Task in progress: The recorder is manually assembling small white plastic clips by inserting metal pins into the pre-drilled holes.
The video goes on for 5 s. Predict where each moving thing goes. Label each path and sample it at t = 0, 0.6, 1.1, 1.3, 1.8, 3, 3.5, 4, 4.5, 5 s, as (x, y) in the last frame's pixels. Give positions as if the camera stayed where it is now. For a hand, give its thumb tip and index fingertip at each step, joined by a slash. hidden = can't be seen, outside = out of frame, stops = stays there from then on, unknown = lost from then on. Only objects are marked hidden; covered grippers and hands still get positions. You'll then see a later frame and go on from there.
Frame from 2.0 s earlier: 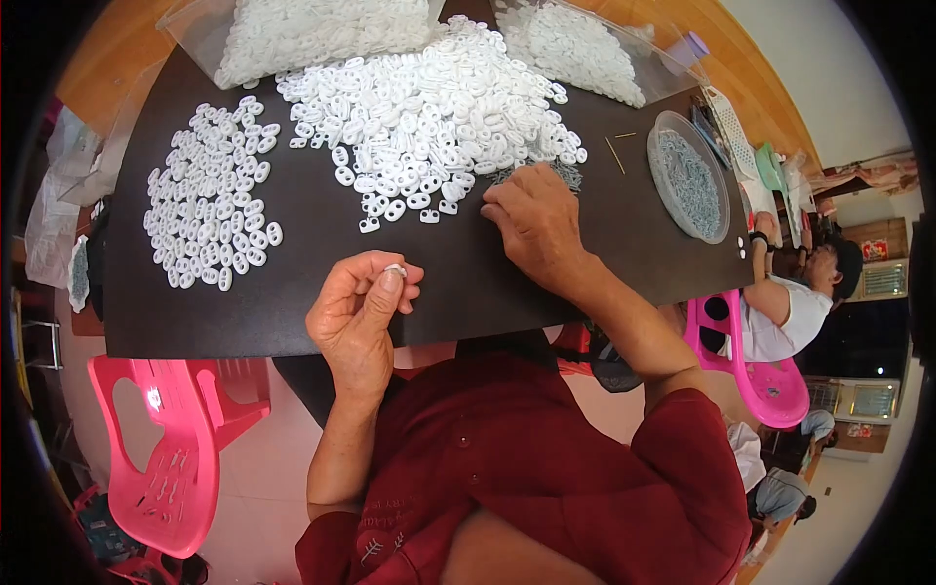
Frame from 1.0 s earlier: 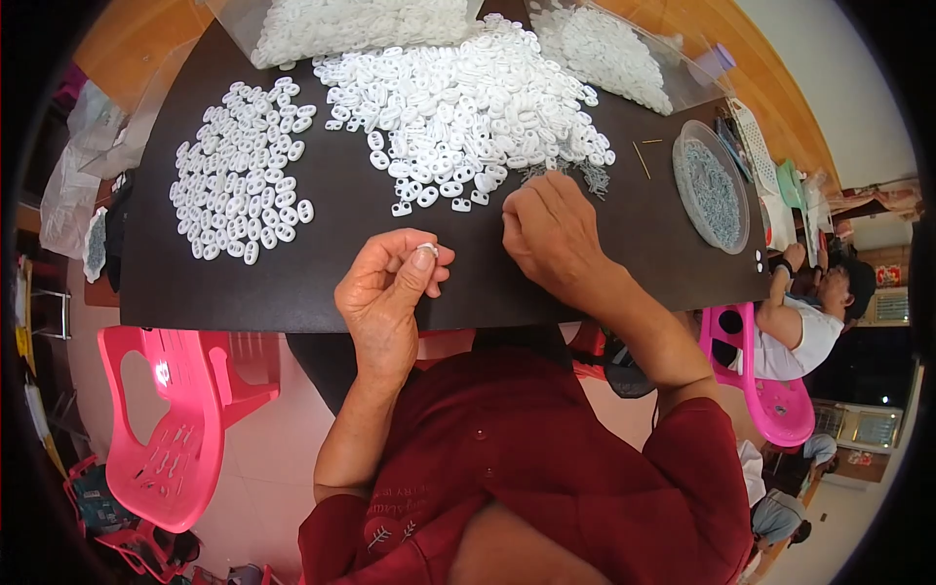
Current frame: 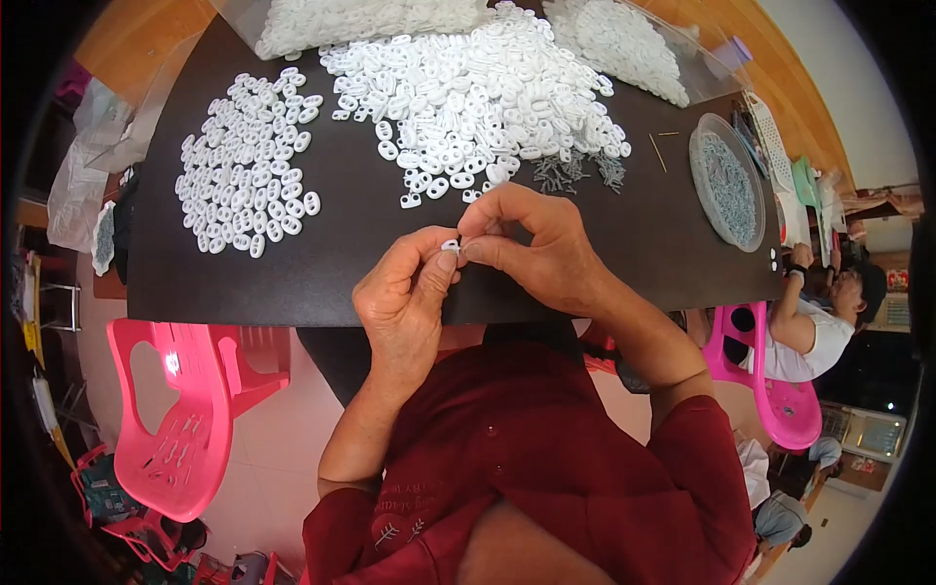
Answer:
small white plastic clip insert: (450, 247) (440, 242) (439, 245) (439, 243) (438, 243) (429, 243) (423, 240) (418, 243) (415, 247) (411, 246)
white oval two-hole clip shell: (462, 180) (462, 180) (462, 180) (462, 180) (462, 180) (458, 181) (459, 203) (447, 222) (439, 224) (430, 230)
small grey metal spring pin: (462, 246) (450, 242) (449, 244) (452, 244) (446, 243) (442, 240) (436, 236) (433, 237) (428, 241) (423, 242)
left hand: (451, 251)/(453, 236) (440, 249)/(438, 231) (442, 251)/(440, 234) (440, 249)/(438, 232) (440, 248)/(437, 234) (429, 248)/(425, 229) (426, 245)/(423, 221) (421, 249)/(416, 225) (417, 251)/(413, 230) (413, 253)/(409, 232)
right hand: (470, 250)/(471, 234) (462, 243)/(460, 225) (459, 243)/(454, 224) (468, 239)/(461, 226) (459, 243)/(460, 243) (468, 186)/(470, 181) (468, 196)/(463, 196) (461, 219)/(445, 211) (455, 222)/(439, 215) (446, 230)/(431, 219)

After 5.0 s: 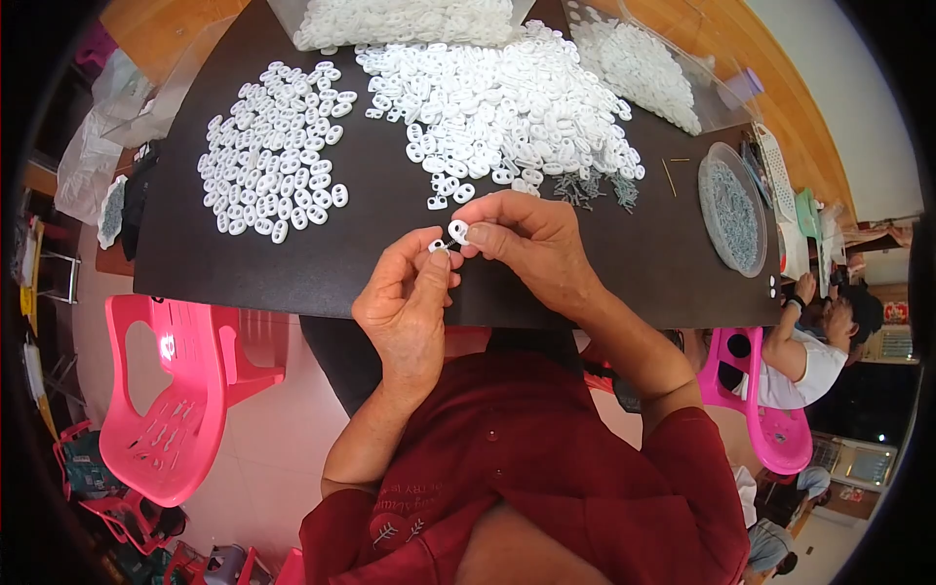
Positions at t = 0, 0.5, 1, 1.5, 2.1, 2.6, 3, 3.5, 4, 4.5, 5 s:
right hand: (473, 233)/(458, 222) (474, 233)/(465, 219) (472, 237)/(464, 222) (472, 239)/(463, 224) (470, 244)/(460, 225) (456, 253)/(452, 215) (461, 250)/(459, 216) (459, 263)/(457, 230) (457, 267)/(457, 226) (463, 258)/(454, 221) (474, 232)/(463, 215)

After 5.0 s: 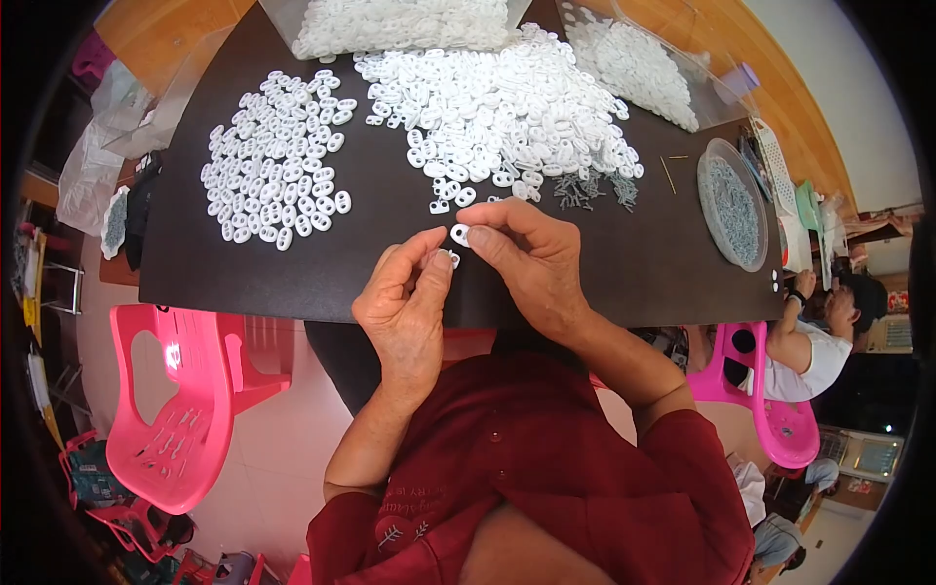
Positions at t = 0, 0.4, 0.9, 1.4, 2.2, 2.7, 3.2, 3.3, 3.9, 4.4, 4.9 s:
white oval two-hole clip shell: (461, 234) (471, 227) stops
small grey metal spring pin: hidden hidden hidden hidden hidden hidden hidden hidden (543, 198) (549, 193) (549, 228)
left hand: (444, 257)/(440, 234) (435, 251)/(435, 232) (432, 246)/(429, 227) (433, 243)/(434, 237) (446, 248)/(446, 234) (446, 249)/(446, 236) (445, 250)/(446, 237) (446, 250)/(447, 237) (447, 253)/(447, 239) (453, 249)/(454, 234) (546, 221)/(551, 216)
right hand: (476, 235)/(465, 218) (495, 223)/(482, 208) (494, 213)/(488, 201) (571, 211)/(567, 198) (560, 205)/(566, 204) (573, 219)/(575, 210) (573, 213)/(570, 199) (572, 212)/(571, 200) (556, 201)/(558, 200) (557, 201)/(560, 184) (562, 226)/(555, 201)

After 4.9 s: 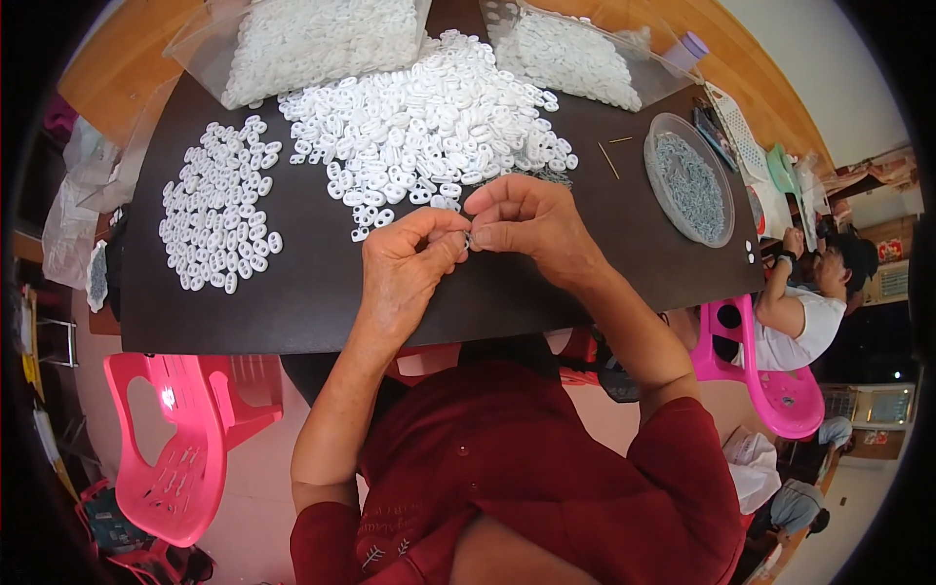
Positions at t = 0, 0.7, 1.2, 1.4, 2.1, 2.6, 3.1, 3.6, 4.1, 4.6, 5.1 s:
small white plastic clip insert: hidden hidden (447, 270) (438, 269) (405, 268) (398, 272) (396, 276) (399, 279) (395, 281) stops
small grey metal spring pin: (468, 238) (458, 242) (447, 254) (435, 257) (419, 264) (410, 271) (410, 275) (411, 277) (409, 278) (408, 279) hidden
left hand: (463, 233)/(469, 226) (450, 245)/(454, 248) (443, 249)/(447, 252) (432, 261)/(432, 264) (418, 273)/(410, 257) (405, 275)/(395, 261) (402, 280)/(389, 254) (402, 286)/(394, 267) stops
right hand: (481, 235)/(473, 210) (496, 203)/(494, 184) (459, 256)/(457, 245) (450, 261)/(446, 250) (433, 265)/(431, 265) (422, 271)/(418, 270) (423, 276)/(421, 271) (423, 280)/(421, 276) unknown

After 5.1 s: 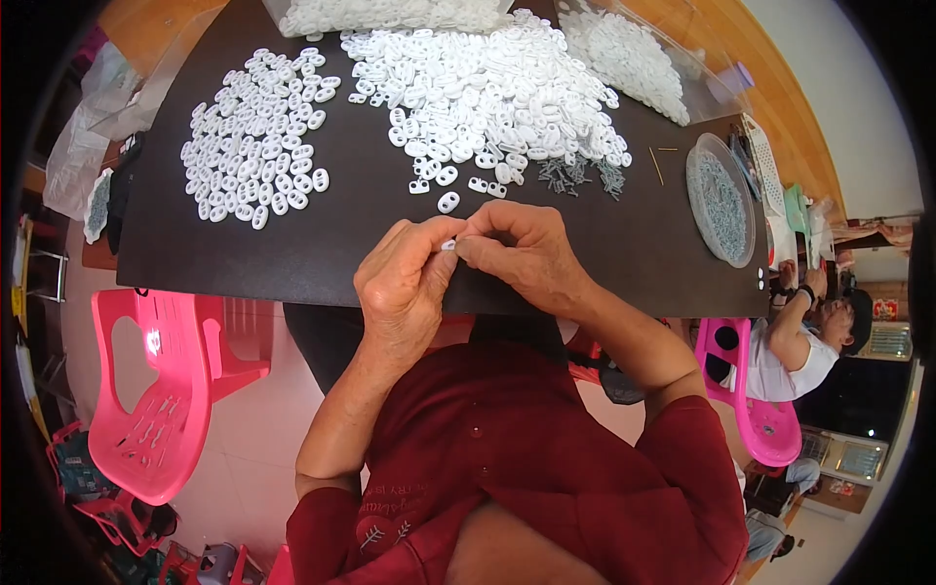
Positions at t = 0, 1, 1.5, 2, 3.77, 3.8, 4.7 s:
small white plastic clip insert: (448, 246) (426, 239) (415, 236) (411, 235) (416, 237) stops
white oval two-hole clip shell: (446, 175) (446, 175) (446, 175) (445, 176) (431, 212) (430, 213) (425, 227)
right hand: (466, 246)/(465, 247) (458, 242)/(458, 244) (465, 208)/(450, 195) (462, 183)/(458, 172) (446, 211)/(434, 201) (445, 211)/(434, 201) (443, 227)/(436, 216)

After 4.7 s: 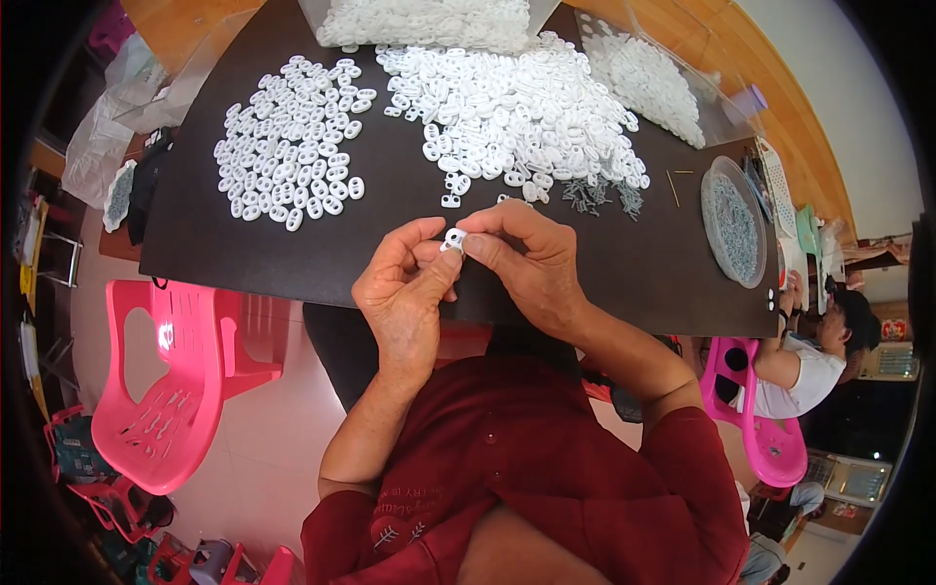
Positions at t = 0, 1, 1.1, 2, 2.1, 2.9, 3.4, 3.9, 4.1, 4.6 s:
left hand: (453, 249)/(442, 225) (447, 243)/(448, 223) (451, 243)/(451, 222) (437, 254)/(438, 224) (437, 256)/(435, 224) (427, 258)/(420, 227) (434, 263)/(431, 236) (436, 263)/(435, 233) (435, 261)/(432, 234) (427, 262)/(429, 233)
right hand: (473, 240)/(466, 229) (468, 258)/(471, 224) (469, 257)/(471, 224) (456, 263)/(461, 223) stops

